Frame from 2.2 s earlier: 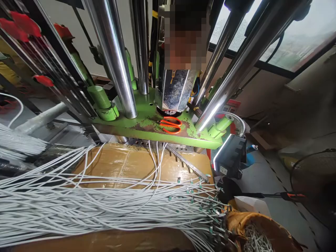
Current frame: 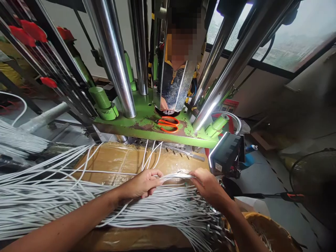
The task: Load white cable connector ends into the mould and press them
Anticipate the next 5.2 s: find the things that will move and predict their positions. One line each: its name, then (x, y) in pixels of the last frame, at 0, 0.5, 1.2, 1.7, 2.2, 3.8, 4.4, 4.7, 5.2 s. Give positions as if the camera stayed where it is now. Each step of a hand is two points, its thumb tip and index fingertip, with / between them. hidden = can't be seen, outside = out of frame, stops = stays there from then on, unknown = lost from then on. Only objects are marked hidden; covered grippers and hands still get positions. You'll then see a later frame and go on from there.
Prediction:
metal connector jig bar: (185, 152) (185, 152) (185, 152) (185, 152) (185, 152) hidden (174, 171) stops
small bunch of white cables: (173, 177) (174, 178) (173, 200) (166, 213) (173, 211) (159, 190) (160, 199) (159, 199) (148, 180)
left hand: (166, 181)/(164, 185) (168, 184)/(169, 187) (182, 207)/(178, 220) (176, 225)/(171, 235) (181, 217)/(180, 229) (173, 192)/(171, 193) (164, 200)/(175, 197) (163, 199)/(174, 194) (159, 169)/(160, 163)
right hand: (191, 178)/(187, 178) (185, 178)/(183, 181) (183, 199)/(178, 202) (185, 210)/(182, 209) (186, 211)/(178, 187) unknown

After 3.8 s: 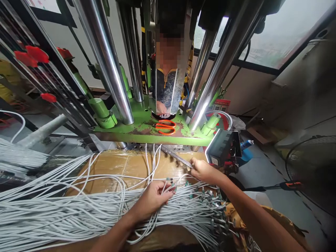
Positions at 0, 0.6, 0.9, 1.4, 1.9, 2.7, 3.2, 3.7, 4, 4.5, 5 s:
small bunch of white cables: (162, 191) (162, 200) (162, 201) (150, 182) (155, 183) (157, 190) (153, 180) (157, 186) (158, 185) (158, 181) (158, 180)
left hand: (175, 191)/(174, 193) (168, 200)/(177, 195) (167, 199)/(176, 194) (160, 170)/(160, 165) (164, 170)/(163, 170) (165, 183)/(174, 181) (163, 164)/(164, 163) (161, 172)/(170, 172) (161, 173)/(170, 172) (162, 165)/(162, 159) (163, 164)/(167, 164)

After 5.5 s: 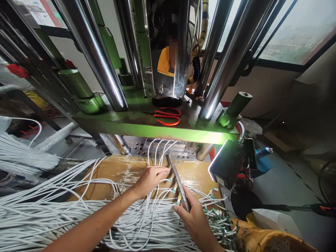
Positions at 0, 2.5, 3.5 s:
metal connector jig bar: (178, 183) (183, 192) (183, 192)
metal connector jig bar: hidden (181, 159) (187, 170)
small bunch of white cables: (157, 150) (161, 165) (98, 189)
left hand: (165, 172)/(171, 171) (154, 166)/(154, 176) (70, 145)/(84, 145)
right hand: (175, 204)/(179, 183) (197, 172)/(193, 175) (199, 187)/(199, 186)

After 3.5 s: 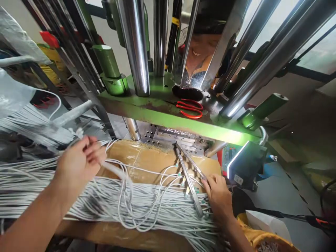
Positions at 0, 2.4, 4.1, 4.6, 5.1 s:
small bunch of white cables: (164, 183) (166, 151) (166, 156) (165, 159) (167, 153)
left hand: (91, 122)/(101, 124) (165, 130)/(164, 129) (181, 135)/(181, 134) (181, 138)/(182, 140) (158, 147)/(158, 154)
right hand: (205, 182)/(205, 181) (187, 133)/(188, 132) (184, 136)/(183, 133) (189, 139)/(189, 140) (187, 141)/(189, 140)

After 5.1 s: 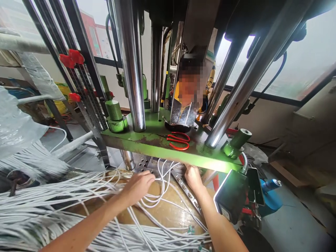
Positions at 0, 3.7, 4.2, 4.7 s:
metal connector jig bar: (186, 190) (186, 190) (185, 185) (186, 202)
left hand: (152, 176)/(152, 184) (137, 180)/(141, 181) (100, 208)/(107, 206) outside
right hand: (182, 167)/(184, 167) (194, 206)/(192, 200) (195, 197)/(189, 185) (171, 219)/(167, 204)

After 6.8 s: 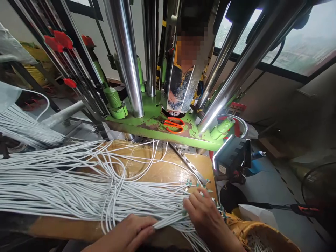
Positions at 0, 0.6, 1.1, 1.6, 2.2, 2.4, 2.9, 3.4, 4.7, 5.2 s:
metal connector jig bar: (188, 163) (188, 163) (188, 163) (188, 163) (188, 163) (188, 163) (182, 161) (174, 172) (178, 175) (178, 174)
small bunch of white cables: (165, 222) (155, 239) (150, 229) (152, 207) (152, 215) (139, 200) (160, 188) (157, 200) (154, 191) (157, 189)
left hand: (163, 233)/(161, 244) (153, 243)/outside (153, 232)/(153, 245) (165, 210)/(164, 219) (165, 202)/(165, 218) (157, 198)/(154, 207) (175, 182)/(173, 189) (166, 197)/(174, 199) (167, 189)/(166, 186) (168, 187)/(171, 191)
right hand: (185, 208)/(182, 217) (174, 222)/(171, 223) (185, 207)/(176, 192) (176, 197)/(169, 184) (171, 203)/(169, 183) (177, 203)/(171, 191) (195, 178)/(193, 175) (173, 194)/(173, 180) (171, 198)/(176, 176) (171, 197)/(176, 176)

